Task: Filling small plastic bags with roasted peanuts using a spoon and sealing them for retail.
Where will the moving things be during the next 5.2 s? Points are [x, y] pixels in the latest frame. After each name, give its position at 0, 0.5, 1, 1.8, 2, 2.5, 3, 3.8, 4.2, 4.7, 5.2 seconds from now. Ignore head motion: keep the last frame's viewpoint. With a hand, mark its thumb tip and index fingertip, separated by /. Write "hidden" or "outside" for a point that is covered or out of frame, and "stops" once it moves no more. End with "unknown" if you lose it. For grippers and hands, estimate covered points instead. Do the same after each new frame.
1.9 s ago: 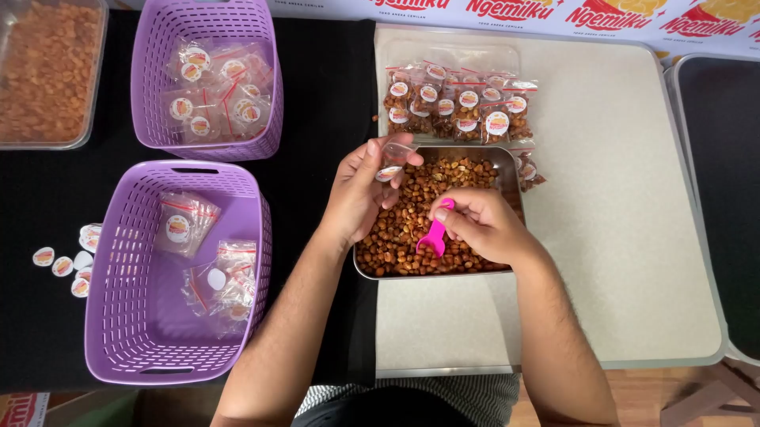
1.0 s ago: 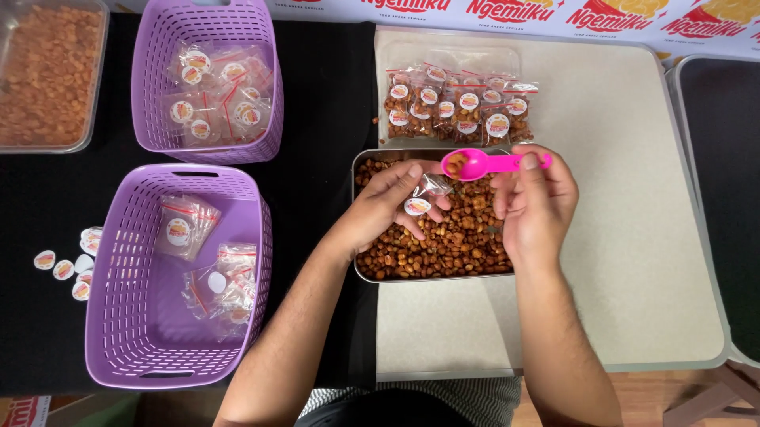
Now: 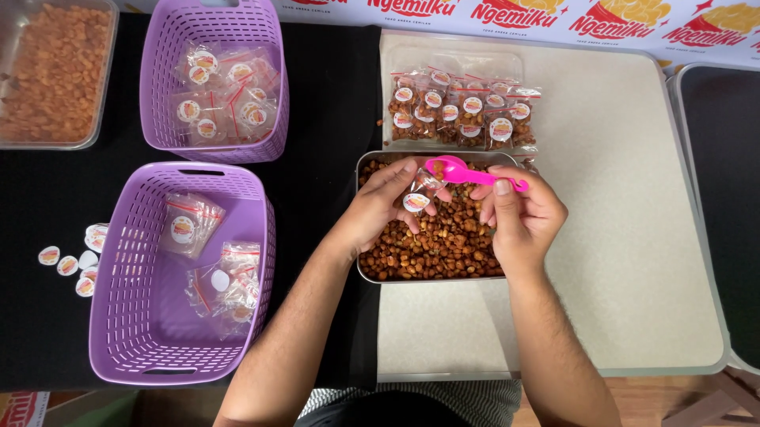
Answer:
pink plastic spoon: [474, 176] [475, 177] [496, 188] [480, 191] [512, 172] stops
small clear zip bag with round sticker: [422, 193] [424, 195] [424, 185] [429, 187] [433, 189] [443, 191] [446, 196] [439, 197] [445, 199] [440, 209] [559, 160]
left hand: [414, 163]/[439, 162] [417, 164]/[445, 165] [434, 184]/[435, 177] [446, 197]/[443, 185] [449, 203]/[448, 186] [452, 223]/[455, 159] [446, 190]/[448, 179] [438, 183]/[440, 176] [436, 186]/[438, 180] [442, 195]/[446, 189] [438, 187]/[440, 191]
right hand: [501, 180]/[492, 170] [502, 181]/[492, 172] [523, 162]/[510, 167] [480, 177]/[478, 171] [455, 193]/[455, 194] [469, 183]/[468, 184] [468, 186]/[464, 186] [460, 189]/[455, 187] [462, 190]/[459, 186] [452, 195]/[450, 196] [590, 147]/[599, 152]

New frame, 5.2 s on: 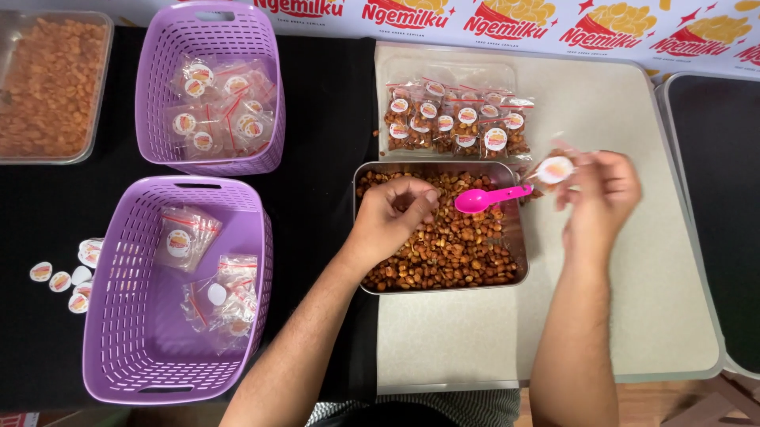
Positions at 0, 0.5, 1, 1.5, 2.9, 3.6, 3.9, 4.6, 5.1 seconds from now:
pink plastic spoon: [492, 197] [492, 197] [492, 197] [492, 197] [492, 197] [502, 205] [502, 206] [473, 216] [466, 217]
small clear zip bag with round sticker: [553, 168] [541, 189] stops
small clear zip bag with round sticker: hidden hidden hidden hidden [434, 192] [430, 201] [436, 210] [431, 215] [411, 227]
left hand: [436, 197]/[438, 201] [431, 195]/[436, 196] [484, 171]/[498, 167] [524, 176]/[534, 171] [435, 188]/[436, 185] [435, 201]/[433, 194] [437, 212]/[436, 205] [438, 208]/[445, 210] [419, 192]/[437, 191]
right hand: [584, 155]/[592, 160] [560, 160]/[565, 150] [579, 161]/[566, 165] [301, 247]/[285, 231] [482, 185]/[482, 178] [519, 181]/[528, 179] [532, 182]/[536, 182] [497, 187]/[500, 186] [490, 189]/[494, 180]

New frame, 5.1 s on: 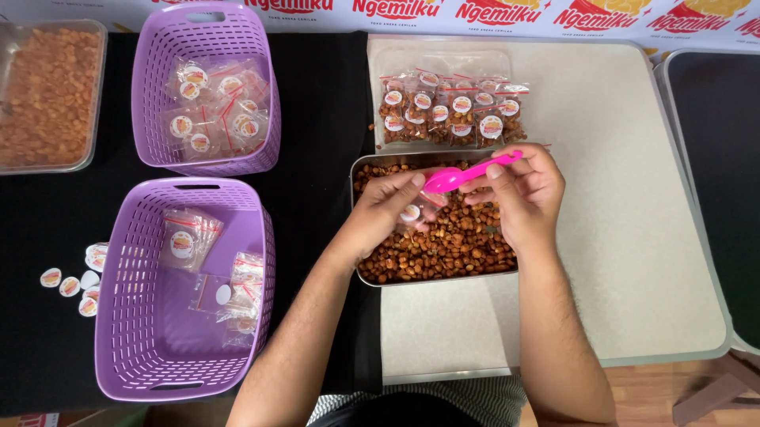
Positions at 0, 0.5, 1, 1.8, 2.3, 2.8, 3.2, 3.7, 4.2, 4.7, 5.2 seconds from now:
pink plastic spoon: [470, 173] [487, 169] [431, 225] [494, 171] [474, 175] [466, 175] [487, 175] [459, 199] [501, 172] [478, 171] [474, 174]
small clear zip bag with round sticker: [416, 210] [409, 250] [412, 217] [438, 198] [424, 205] [416, 205] [385, 166] [393, 170] [419, 191] stops
left hand: [422, 174]/[441, 173] [426, 230]/[442, 167] [422, 189]/[416, 142] [444, 200]/[444, 193] [421, 175]/[446, 190] [423, 173]/[441, 172] [368, 147]/[394, 134] [381, 152]/[405, 141] [415, 172]/[432, 161] [420, 175]/[435, 158] [415, 171]/[432, 152]
right hand: [494, 168]/[498, 159] [508, 157]/[510, 153] [433, 214]/[432, 212] [516, 164]/[516, 160] [498, 167]/[500, 158] [492, 165]/[479, 166] [505, 156]/[494, 159] [470, 181]/[459, 188] [529, 151]/[515, 151] [506, 163]/[493, 158] [501, 172]/[488, 167]

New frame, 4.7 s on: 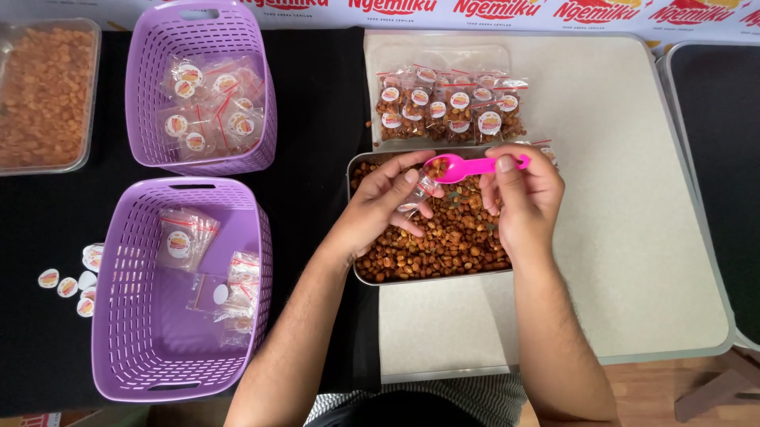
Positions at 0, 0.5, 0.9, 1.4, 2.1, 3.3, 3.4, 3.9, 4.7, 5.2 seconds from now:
pink plastic spoon: [474, 167] [470, 170] [465, 175] [488, 162] [473, 169] [498, 162] [490, 170] [472, 175] [435, 201] [443, 214]
small clear zip bag with round sticker: [416, 195] [414, 193] [412, 187] [396, 180] [403, 172] [426, 185] [430, 187] [421, 198] [382, 166] [385, 167]
left hand: [416, 172]/[431, 155] [410, 168]/[428, 148] [408, 167]/[428, 147] [384, 156]/[415, 146] [413, 168]/[409, 174] [438, 187]/[432, 180] [438, 189]/[433, 183] [422, 177]/[445, 186] [361, 145]/[396, 136] [366, 148]/[387, 146]
right hand: [503, 160]/[490, 154] [498, 169]/[484, 164] [487, 180]/[477, 175] [516, 166]/[507, 156] [492, 162]/[482, 159] [535, 162]/[520, 158] [525, 170]/[510, 166] [499, 168]/[485, 167] [442, 185]/[431, 186] [448, 197]/[439, 210]

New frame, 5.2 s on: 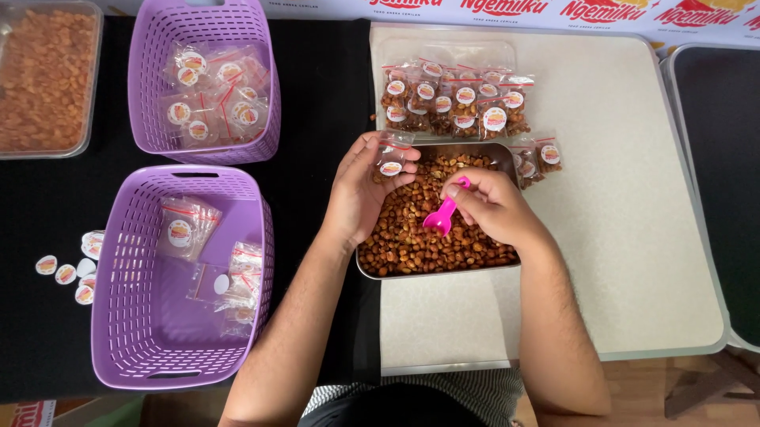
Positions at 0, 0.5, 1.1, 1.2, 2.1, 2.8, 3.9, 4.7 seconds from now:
pink plastic spoon: [448, 208] [458, 183] [477, 185] [490, 176] [478, 169] [475, 163] [491, 140] [491, 139]
small clear zip bag with round sticker: [392, 159] [393, 160] [410, 170] [419, 177] [423, 194] [424, 185] [420, 184] [446, 165]
left hand: [374, 139]/[395, 138] [376, 141]/[393, 137] [397, 151]/[414, 143] [409, 159]/[424, 149] [426, 172]/[437, 178] [416, 163]/[444, 177] [410, 162]/[437, 145] [442, 201]/[442, 146]
right hand: [453, 191]/[444, 203] [471, 169]/[460, 172] [494, 159]/[481, 165] [514, 151]/[498, 154] [509, 152]/[492, 152] [501, 161]/[488, 156] [505, 158]/[492, 147] [487, 166]/[496, 160]

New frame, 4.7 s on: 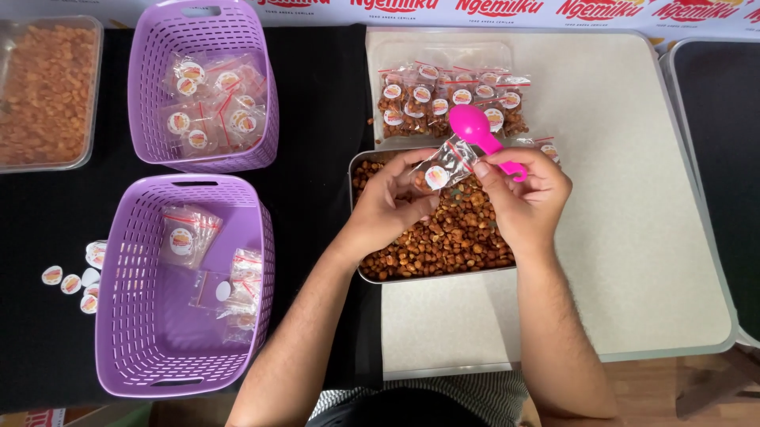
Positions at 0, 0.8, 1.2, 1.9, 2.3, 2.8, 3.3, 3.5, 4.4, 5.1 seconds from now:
pink plastic spoon: [487, 141] [451, 163] [477, 152] [445, 182] [493, 165] [495, 183] [478, 226] [477, 218] [488, 163] [469, 167]
small clear zip bag with round sticker: [443, 168] [419, 199] [407, 179] [371, 163] [373, 166] [383, 171] [385, 172] [385, 172] [420, 191] [414, 188]
left hand: [439, 204]/[438, 150] [407, 169]/[432, 186] [393, 160]/[420, 157] [346, 141]/[387, 131] [346, 142]/[388, 131] [365, 146]/[399, 142] [368, 147]/[402, 143] [367, 145]/[402, 143] [416, 167]/[433, 165] [406, 161]/[430, 162]
right hand: [483, 168]/[492, 162] [459, 189]/[465, 181] [495, 159]/[482, 148] [458, 174]/[448, 170] [509, 148]/[495, 148] [506, 155]/[494, 168] [475, 199]/[475, 220] [475, 193]/[476, 216] [537, 139]/[511, 143] [506, 164]/[485, 160]

